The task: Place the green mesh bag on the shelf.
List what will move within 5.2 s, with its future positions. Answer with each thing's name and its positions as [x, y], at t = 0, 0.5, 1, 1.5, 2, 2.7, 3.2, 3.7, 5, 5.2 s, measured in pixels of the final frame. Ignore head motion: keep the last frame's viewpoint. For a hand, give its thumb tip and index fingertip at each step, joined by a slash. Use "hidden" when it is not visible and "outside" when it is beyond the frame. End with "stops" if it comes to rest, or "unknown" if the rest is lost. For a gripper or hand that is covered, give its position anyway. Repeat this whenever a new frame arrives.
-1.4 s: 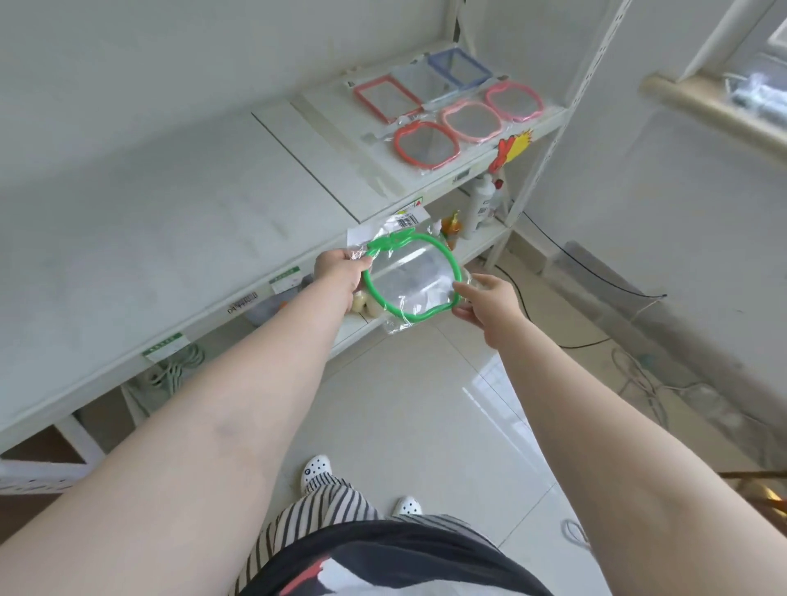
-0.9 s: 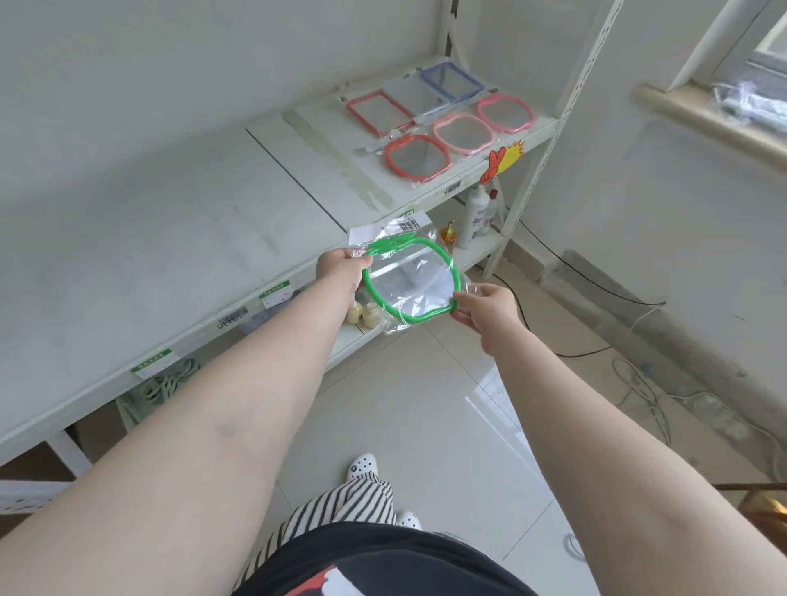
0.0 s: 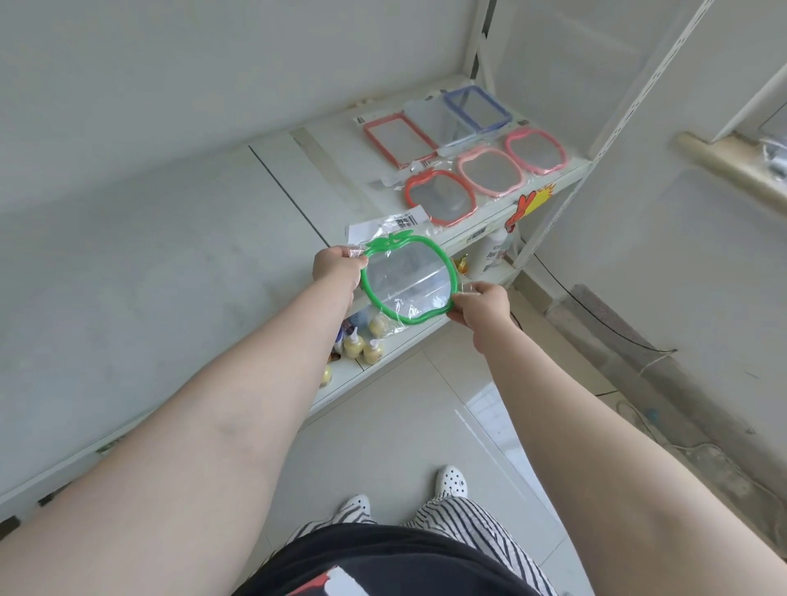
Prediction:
green apple-shaped mirror in clear plastic bag: [408, 279] [427, 243] [388, 223] [382, 222] stops
left hand: [367, 262]/[362, 254] [385, 238]/[381, 233] [351, 214]/[347, 210] [348, 212]/[341, 209] [344, 216]/[337, 214] [346, 221]/[326, 217] [346, 223]/[320, 217] [395, 177]/[368, 170] [440, 172]/[424, 164] [449, 173]/[426, 156]
right hand: [452, 303]/[464, 286] [475, 251]/[479, 247] [432, 229]/[437, 223] [424, 231]/[430, 223] [422, 233]/[429, 225] [419, 231]/[430, 224] [418, 230]/[429, 225] [446, 209]/[449, 216] [448, 164]/[439, 159] [465, 158]/[458, 147]

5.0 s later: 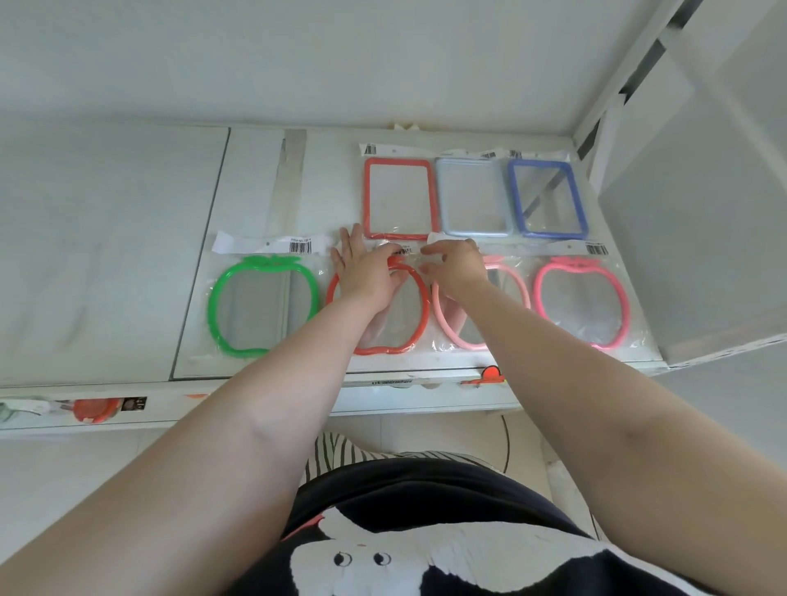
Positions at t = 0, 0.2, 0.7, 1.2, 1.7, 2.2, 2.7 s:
left hand: [404, 269]/[397, 245] [413, 276]/[399, 238] [417, 286]/[398, 242] [421, 280]/[404, 238] [468, 291]/[458, 249] [476, 313]/[467, 260] [480, 300]/[468, 252]
right hand: [422, 263]/[421, 249] [448, 268]/[453, 246] [449, 292]/[472, 255] [448, 287]/[473, 250] [513, 286]/[540, 262] [539, 301]/[547, 279] [522, 294]/[541, 267]

